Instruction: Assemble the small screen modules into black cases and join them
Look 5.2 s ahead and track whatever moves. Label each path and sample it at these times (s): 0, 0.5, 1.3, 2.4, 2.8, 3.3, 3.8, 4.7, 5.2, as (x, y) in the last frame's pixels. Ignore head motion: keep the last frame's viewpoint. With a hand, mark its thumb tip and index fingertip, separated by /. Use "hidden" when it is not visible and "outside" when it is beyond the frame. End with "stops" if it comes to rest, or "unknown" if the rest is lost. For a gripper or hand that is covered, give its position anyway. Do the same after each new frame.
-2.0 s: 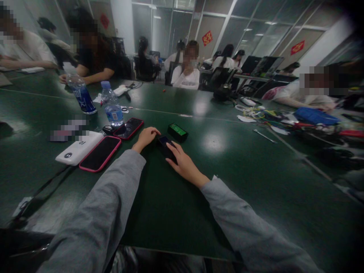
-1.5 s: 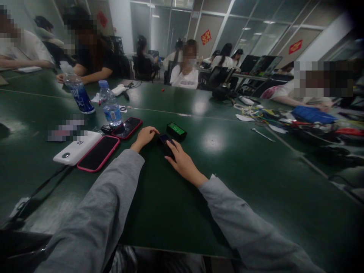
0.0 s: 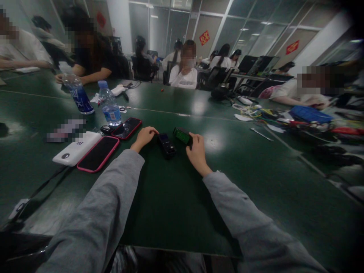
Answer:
black plastic case: (167, 146) (167, 146) (167, 146) (167, 146) (167, 146) (167, 145) (185, 131) (182, 139) (180, 137)
black plastic case: (183, 137) (184, 137) (179, 137) (194, 136) (200, 135) (213, 135) stops
green circuit board screen module: hidden hidden hidden hidden hidden hidden (163, 145) (167, 139) (170, 139)
green circuit board screen module: (182, 136) (179, 140) hidden (178, 138) (188, 134) (203, 135) stops
right hand: (189, 146)/(189, 133) (182, 142)/(191, 133) (178, 148)/(179, 134) (187, 141)/(189, 127) (184, 145)/(183, 136) (167, 153)/(170, 137) (184, 142)/(189, 128) (165, 151)/(162, 138) (181, 141)/(180, 134)

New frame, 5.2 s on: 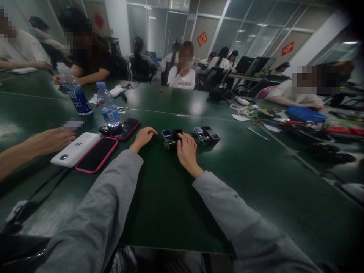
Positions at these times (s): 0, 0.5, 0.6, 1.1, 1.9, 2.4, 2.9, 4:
right hand: (180, 141)/(179, 134) (175, 144)/(173, 138) (174, 144)/(173, 136) (180, 140)/(180, 133) (200, 134)/(199, 128) (204, 139)/(208, 132) (216, 133)/(217, 135) (175, 146)/(176, 137)

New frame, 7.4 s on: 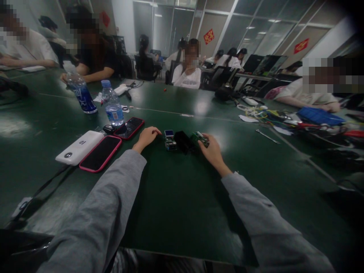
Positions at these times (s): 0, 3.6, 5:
black plastic case: hidden (263, 159) (207, 140)
green circuit board screen module: (201, 139) (266, 156) (208, 136)
right hand: (200, 140)/(202, 134) (261, 154)/(270, 155) (190, 151)/(193, 138)

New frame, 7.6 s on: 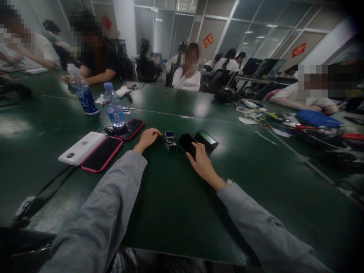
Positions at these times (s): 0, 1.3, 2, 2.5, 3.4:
black plastic case: (188, 145) (350, 212) hidden hidden hidden

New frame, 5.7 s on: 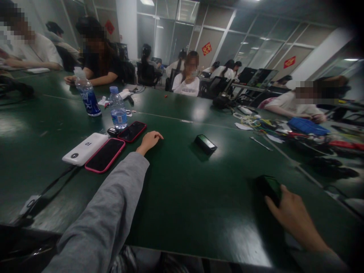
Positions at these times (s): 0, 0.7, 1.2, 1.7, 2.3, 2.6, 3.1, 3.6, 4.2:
black plastic case: hidden (180, 140) (172, 140) (174, 139) (168, 143) (172, 142) (171, 139) (172, 142) (172, 143)
green circuit board screen module: hidden (181, 137) (169, 143) hidden hidden hidden hidden hidden hidden

